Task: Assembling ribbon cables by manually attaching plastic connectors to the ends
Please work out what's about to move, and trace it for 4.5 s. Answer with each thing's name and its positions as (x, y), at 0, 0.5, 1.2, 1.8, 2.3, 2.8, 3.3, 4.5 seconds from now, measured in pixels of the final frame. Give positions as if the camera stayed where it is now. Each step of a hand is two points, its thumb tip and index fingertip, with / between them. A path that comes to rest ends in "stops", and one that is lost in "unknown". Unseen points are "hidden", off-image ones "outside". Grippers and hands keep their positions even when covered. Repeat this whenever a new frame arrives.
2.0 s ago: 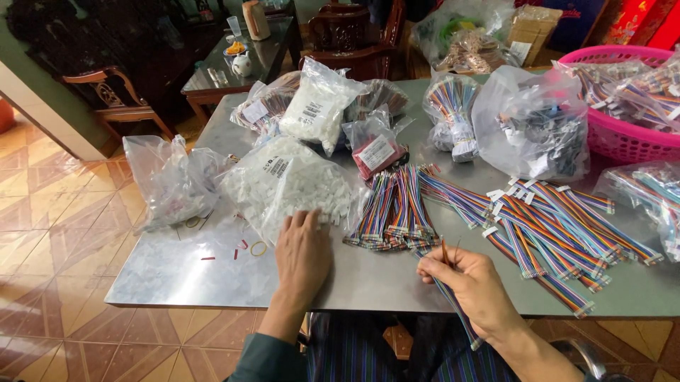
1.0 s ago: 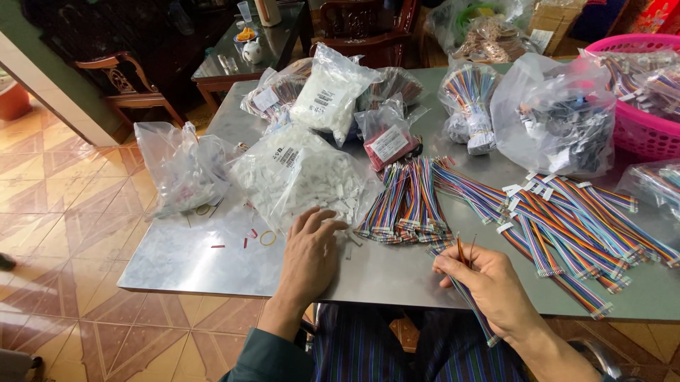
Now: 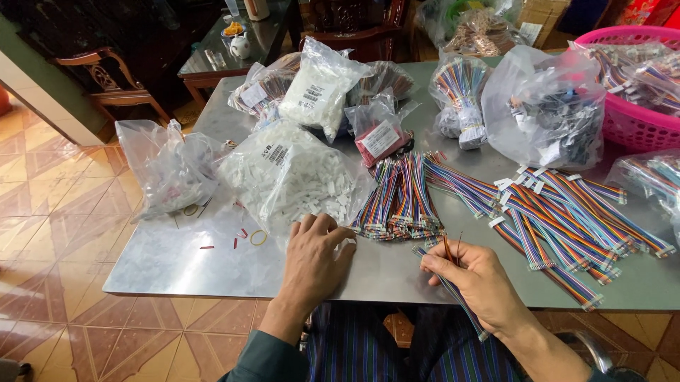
rainbow ribbon cable: (458, 294) (455, 295) (455, 267) (445, 258) (446, 257) (448, 255) (440, 257) (436, 254)
small white plastic connector: (350, 241) (369, 240) (397, 239) (415, 247) (417, 250) (419, 252) (420, 251) (415, 247)
left hand: (352, 242)/(353, 238) (359, 241)/(340, 242) (400, 245)/(398, 237) (411, 244)/(416, 237) (414, 247)/(419, 239) (414, 257)/(422, 241) (416, 255)/(422, 241) (411, 252)/(417, 240)
right hand: (425, 259)/(424, 269) (424, 260)/(423, 269) (431, 254)/(436, 266) (428, 258)/(438, 273) (429, 258)/(441, 276) (431, 259)/(439, 276) (430, 256)/(425, 272) (424, 258)/(426, 271)

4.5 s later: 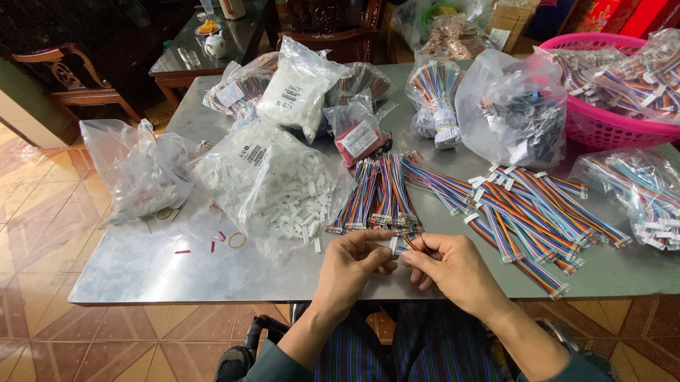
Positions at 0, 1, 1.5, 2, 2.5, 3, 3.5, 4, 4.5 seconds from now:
rainbow ribbon cable: (414, 250) (408, 251) (405, 256) (406, 255) (436, 265) (404, 239) (404, 240) (424, 256) (434, 293)
small white plastic connector: (394, 244) (394, 243) (397, 243) (396, 243) (436, 206) (397, 178) (393, 180) (425, 196) (394, 242)
left hand: (390, 249)/(396, 237) (389, 242)/(392, 248) (392, 243)/(391, 262) (390, 242)/(382, 260) (451, 317)/(430, 317) (414, 276)/(400, 294) (415, 277)/(398, 293) (431, 301)/(424, 309) (407, 265)/(392, 247)
right hand: (403, 254)/(404, 267) (401, 255)/(407, 270) (399, 257)/(400, 261) (394, 259)/(391, 264) (434, 220)/(430, 223) (406, 270)/(404, 271) (404, 267)/(408, 277) (431, 236)/(430, 238) (414, 247)/(413, 251)

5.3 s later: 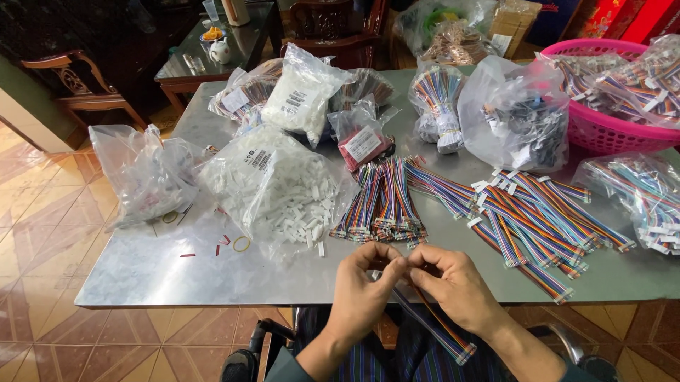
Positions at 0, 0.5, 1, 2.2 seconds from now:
rainbow ribbon cable: (430, 316) (440, 306) (445, 300) (449, 312)
left hand: (404, 260)/(402, 266) (404, 254)/(407, 257) (400, 260)/(401, 254) (398, 255)/(401, 251)
right hand: (403, 270)/(406, 282) (410, 264)/(408, 269) (421, 253)/(418, 260) (418, 258)/(416, 268)

